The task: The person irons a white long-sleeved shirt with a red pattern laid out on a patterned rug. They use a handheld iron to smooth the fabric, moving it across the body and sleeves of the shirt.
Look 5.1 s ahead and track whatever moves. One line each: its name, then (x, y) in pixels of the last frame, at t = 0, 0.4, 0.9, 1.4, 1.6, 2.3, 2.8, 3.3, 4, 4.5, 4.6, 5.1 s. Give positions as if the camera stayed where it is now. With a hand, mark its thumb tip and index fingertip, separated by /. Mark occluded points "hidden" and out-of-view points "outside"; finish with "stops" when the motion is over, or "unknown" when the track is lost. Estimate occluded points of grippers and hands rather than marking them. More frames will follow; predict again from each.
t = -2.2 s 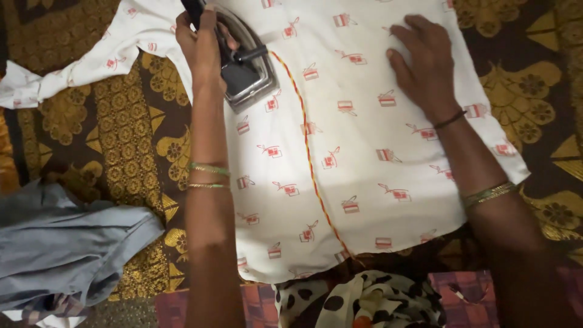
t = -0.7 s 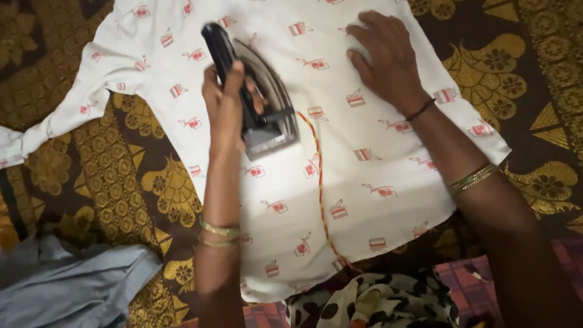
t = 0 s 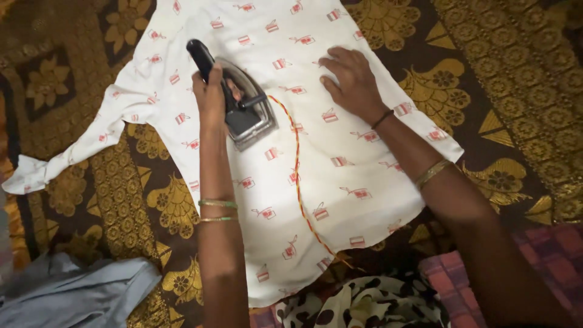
black and silver clothes iron: (238, 100) (267, 154) (271, 164) (246, 109) (234, 90) (251, 112) (303, 168) (295, 126) (271, 74) (281, 98) (285, 110) (304, 179)
left hand: (217, 63)/(216, 70) (254, 131)/(250, 131) (262, 146)/(258, 143) (233, 80)/(231, 83) (214, 53)/(215, 62) (232, 77)/(230, 82) (298, 148)/(293, 146) (285, 95)/(280, 100) (252, 28)/(248, 39) (262, 59)/(261, 67) (268, 75)/(266, 80) (290, 164)/(289, 162)

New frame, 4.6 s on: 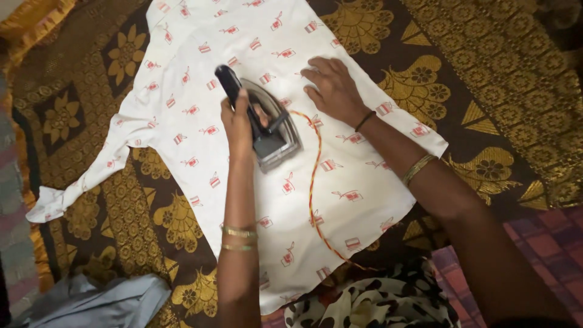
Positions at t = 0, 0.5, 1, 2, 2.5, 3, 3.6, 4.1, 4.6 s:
black and silver clothes iron: (264, 121) (283, 188) (278, 164) (278, 102) (297, 139) (303, 135) (290, 90) (294, 98) (318, 145)
left hand: (244, 89)/(244, 95) (268, 173)/(268, 171) (261, 145)/(261, 147) (257, 61)/(256, 70) (284, 110)/(282, 115) (290, 107)/(288, 113) (271, 51)/(271, 59) (274, 60)/(274, 68) (307, 112)/(304, 118)
right hand: (307, 89)/(305, 73) (307, 90)/(304, 75) (308, 91)/(305, 75) (325, 81)/(310, 70) (326, 80)/(312, 72) (326, 78)/(311, 70) (325, 88)/(308, 67) (326, 79)/(312, 65) (330, 73)/(317, 67)

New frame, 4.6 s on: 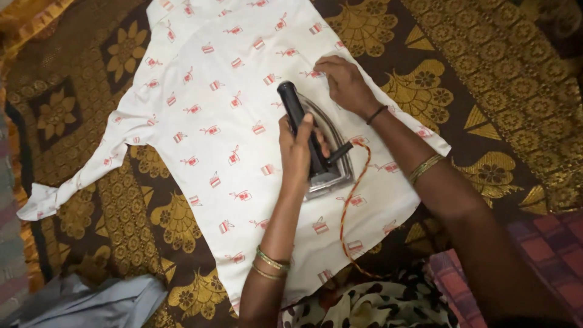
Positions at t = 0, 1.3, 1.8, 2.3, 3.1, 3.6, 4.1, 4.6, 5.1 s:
black and silver clothes iron: (319, 146) (318, 88) (320, 117) (344, 174) (320, 144) (306, 39) (319, 39) (320, 81) (310, 146)
left hand: (308, 113)/(305, 119) (306, 44)/(304, 52) (301, 78)/(301, 84) (343, 146)/(344, 144) (274, 124)/(283, 122) (283, 129)/(290, 129) (240, 125)/(246, 115) outside/(177, 295) (127, 316)/(160, 261)
right hand: (330, 75)/(318, 69) (336, 69)/(321, 57) (326, 66)/(326, 61) (353, 180)/(349, 153) (332, 139)/(322, 115) (311, 21)/outside (313, 26)/outside (318, 73)/(311, 37) (321, 144)/(305, 101)

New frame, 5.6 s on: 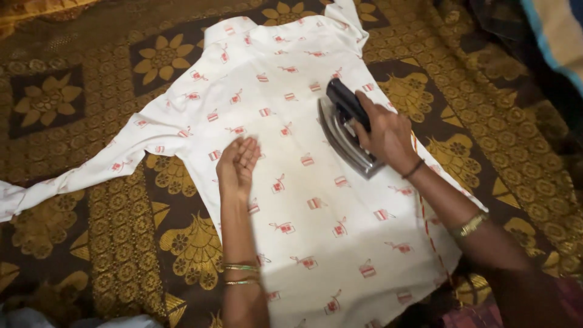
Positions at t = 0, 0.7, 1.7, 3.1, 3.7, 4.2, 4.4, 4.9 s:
black and silver clothes iron: (351, 130) (308, 51) (307, 61) (283, 68) (281, 58) (338, 119) (372, 140) (372, 108)
right hand: (356, 124)/(360, 91) (308, 37)/(315, 9) (303, 51)/(315, 26) (283, 54)/(290, 31) (278, 50)/(288, 28) (346, 113)/(347, 83) (381, 133)/(387, 102) (383, 99)/(394, 72)

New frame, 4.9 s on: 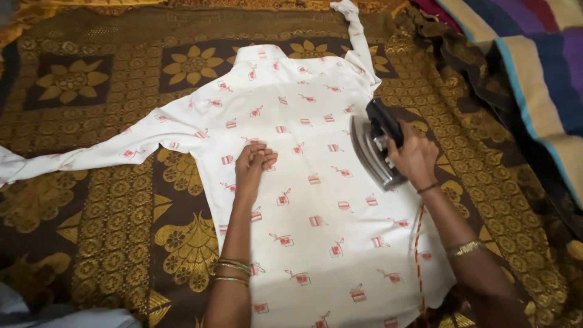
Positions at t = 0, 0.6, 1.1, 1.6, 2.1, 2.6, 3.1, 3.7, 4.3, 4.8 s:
black and silver clothes iron: (379, 148) (372, 107) (366, 109) (357, 93) (348, 77) (364, 102) (402, 154) (404, 168) (382, 118) (393, 132)
right hand: (390, 141)/(403, 121) (379, 98)/(393, 89) (371, 102)/(381, 83) (362, 85)/(373, 68) (349, 69)/(362, 56) (368, 98)/(377, 77) (412, 154)/(419, 128) (409, 157)/(429, 148) (386, 106)/(404, 102) (406, 124)/(413, 103)

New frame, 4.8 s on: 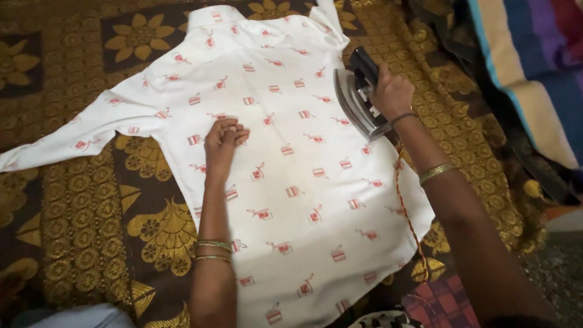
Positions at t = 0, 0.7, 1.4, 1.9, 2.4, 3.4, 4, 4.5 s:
black and silver clothes iron: (363, 97) (400, 167) (370, 145) (341, 106) (337, 91) (344, 147) (317, 103) (312, 91)
right hand: (375, 89)/(382, 67) (423, 164)/(423, 143) (392, 140)/(393, 122) (360, 97)/(360, 73) (345, 79)/(354, 64) (360, 139)/(364, 124) (327, 97)/(337, 83) (322, 78)/(327, 67)

